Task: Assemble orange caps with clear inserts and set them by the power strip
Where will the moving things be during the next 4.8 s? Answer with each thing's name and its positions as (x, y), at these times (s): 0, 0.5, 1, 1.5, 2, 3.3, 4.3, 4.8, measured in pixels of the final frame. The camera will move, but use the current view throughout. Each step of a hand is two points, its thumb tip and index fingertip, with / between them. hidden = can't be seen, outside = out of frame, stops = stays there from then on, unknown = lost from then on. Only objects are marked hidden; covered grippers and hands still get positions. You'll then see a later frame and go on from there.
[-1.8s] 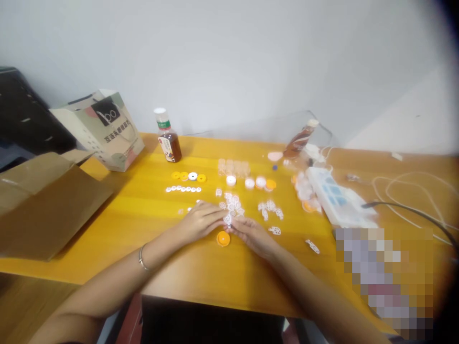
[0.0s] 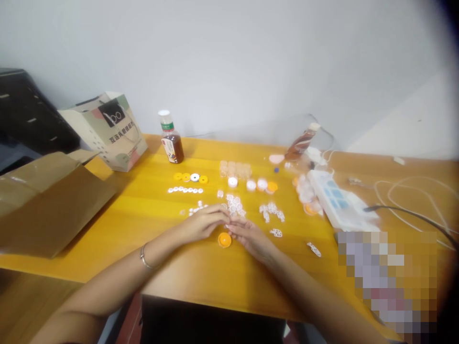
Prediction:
left hand: (221, 220)/(233, 222) (223, 213)/(227, 208) (221, 211)/(223, 210) (227, 215)/(226, 217) (229, 222)/(227, 213) (226, 225)/(229, 215) (222, 226)/(237, 225) (225, 230)/(229, 219)
right hand: (231, 227)/(229, 219) (232, 224)/(233, 219) (232, 223)/(234, 223) (231, 223)/(232, 223) (233, 222)/(235, 222) (232, 223)/(229, 222) (227, 230)/(225, 229) (229, 229)/(226, 229)

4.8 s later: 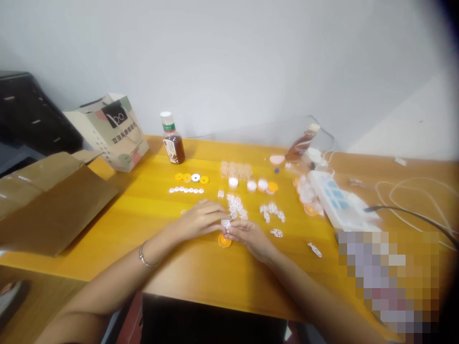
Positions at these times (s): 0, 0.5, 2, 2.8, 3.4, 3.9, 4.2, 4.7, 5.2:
orange cap: (224, 241) (224, 241) (224, 236) (226, 234) (226, 232) (227, 227) (229, 224) (229, 225) (233, 220)
white plastic insert: (226, 225) (226, 223) (223, 227) (226, 227) (226, 226) (226, 220) (227, 218) (228, 218) (231, 214)
left hand: (226, 230)/(230, 219) (226, 227)/(231, 218) (226, 230)/(229, 228) (226, 231)/(227, 234) (226, 228)/(228, 227) (225, 220)/(228, 216) (225, 211)/(229, 201) (225, 174)/(228, 169) (223, 184)/(223, 176)
right hand: (230, 229)/(227, 228) (231, 227)/(227, 226) (223, 241)/(227, 235) (223, 238)/(227, 235) (222, 236)/(223, 230) (223, 232)/(223, 225) (225, 229)/(224, 221) (227, 229)/(225, 219) (230, 226)/(227, 218)

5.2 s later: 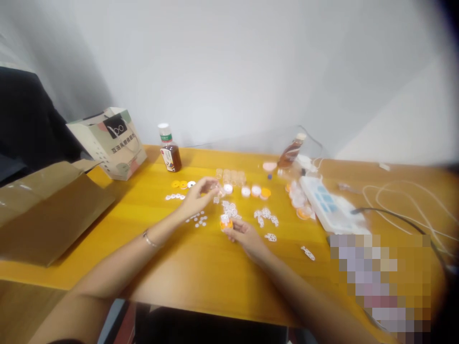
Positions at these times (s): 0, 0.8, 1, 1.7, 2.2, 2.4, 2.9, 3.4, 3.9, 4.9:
orange cap: (227, 225) (228, 228) (227, 227) (223, 236) (222, 239) (223, 236) stops
white plastic insert: (225, 219) (226, 221) (225, 220) (224, 226) (223, 228) (224, 225) stops
clear plastic cover: (218, 188) (224, 216) (224, 217) (224, 223) (222, 226) (223, 223) stops
left hand: (217, 190)/(218, 182) (224, 222)/(227, 212) (225, 222)/(227, 212) (220, 223)/(229, 215) (219, 225)/(229, 218) (219, 225)/(229, 218) (220, 218)/(226, 211) (219, 218)/(223, 204) (219, 218)/(224, 204) (219, 219)/(224, 210)
right hand: (224, 230)/(222, 223) (223, 232)/(220, 225) (223, 232)/(221, 227) (226, 233)/(224, 240) (225, 235)/(223, 242) (223, 235)/(223, 239) stops

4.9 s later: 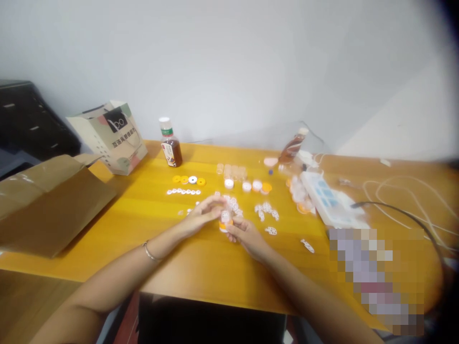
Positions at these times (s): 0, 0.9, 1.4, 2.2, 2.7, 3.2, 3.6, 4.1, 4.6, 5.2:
orange cap: (225, 226) (228, 225) (229, 219) (231, 217) (232, 215) (232, 212) (229, 211) (230, 211) (229, 209) (231, 214)
white plastic insert: (225, 217) (228, 216) (225, 211) (226, 211) (227, 211) (227, 206) (224, 205) (224, 206) (224, 205) (226, 208)
clear plastic cover: (225, 215) (228, 214) (224, 209) (225, 209) (226, 209) (226, 206) (223, 203) (223, 204) (222, 203) (224, 206)
left hand: (222, 212)/(226, 204) (225, 222)/(233, 214) (226, 218)/(233, 212) (230, 216)/(230, 216) (231, 217)/(229, 228) (230, 214)/(231, 219) (227, 211)/(230, 211) stops
right hand: (225, 225)/(225, 229) (231, 222)/(227, 229) (232, 221)/(228, 223) (235, 208)/(228, 227) (234, 220)/(223, 221) (236, 212)/(224, 212) (234, 206)/(220, 207) unknown

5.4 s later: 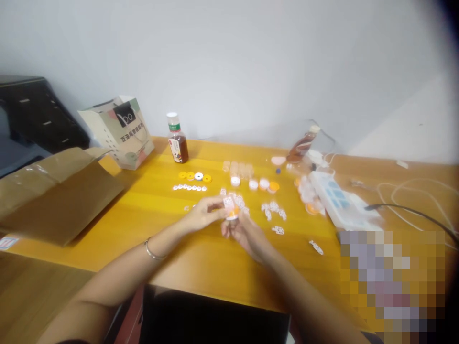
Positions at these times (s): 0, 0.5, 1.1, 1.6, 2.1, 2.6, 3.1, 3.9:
orange cap: (232, 213) (234, 209) (239, 211) (239, 214) (238, 210) (239, 217) (240, 215) (231, 246)
white plastic insert: (229, 204) (230, 202) (234, 205) (233, 206) (231, 203) (234, 210) (234, 208) (218, 245)
clear plastic cover: (229, 203) (228, 200) (233, 203) (232, 205) (230, 202) (232, 208) (232, 206) (215, 245)
left hand: (232, 211)/(236, 214) (231, 209)/(235, 208) (236, 213)/(238, 217) (235, 214)/(239, 214) (235, 211)/(236, 216) (238, 215)/(239, 217) (237, 216)/(238, 216) (233, 256)/(225, 243)
right hand: (239, 208)/(225, 215) (235, 212)/(226, 206) (243, 212)/(226, 209) (244, 205)/(233, 225) (237, 214)/(227, 213) (243, 210)/(236, 228) (244, 209)/(235, 227) (234, 233)/(218, 248)

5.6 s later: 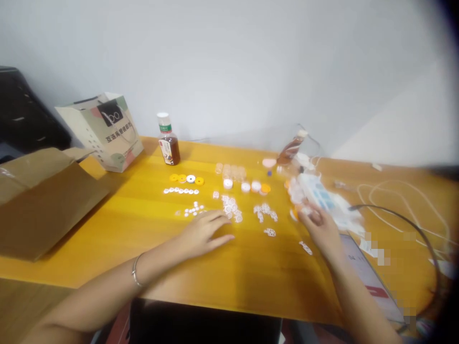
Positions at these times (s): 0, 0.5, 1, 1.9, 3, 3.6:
small white disc: (166, 191) (166, 191) (166, 191) (165, 190) (217, 233) (217, 234)
left hand: (231, 238)/(234, 223) (230, 239)/(232, 232) (230, 240)/(231, 234) (172, 192)/(173, 186) (217, 228)/(218, 226) (175, 180)/(174, 174)
right hand: (298, 211)/(302, 205) (285, 177)/(286, 174) unknown

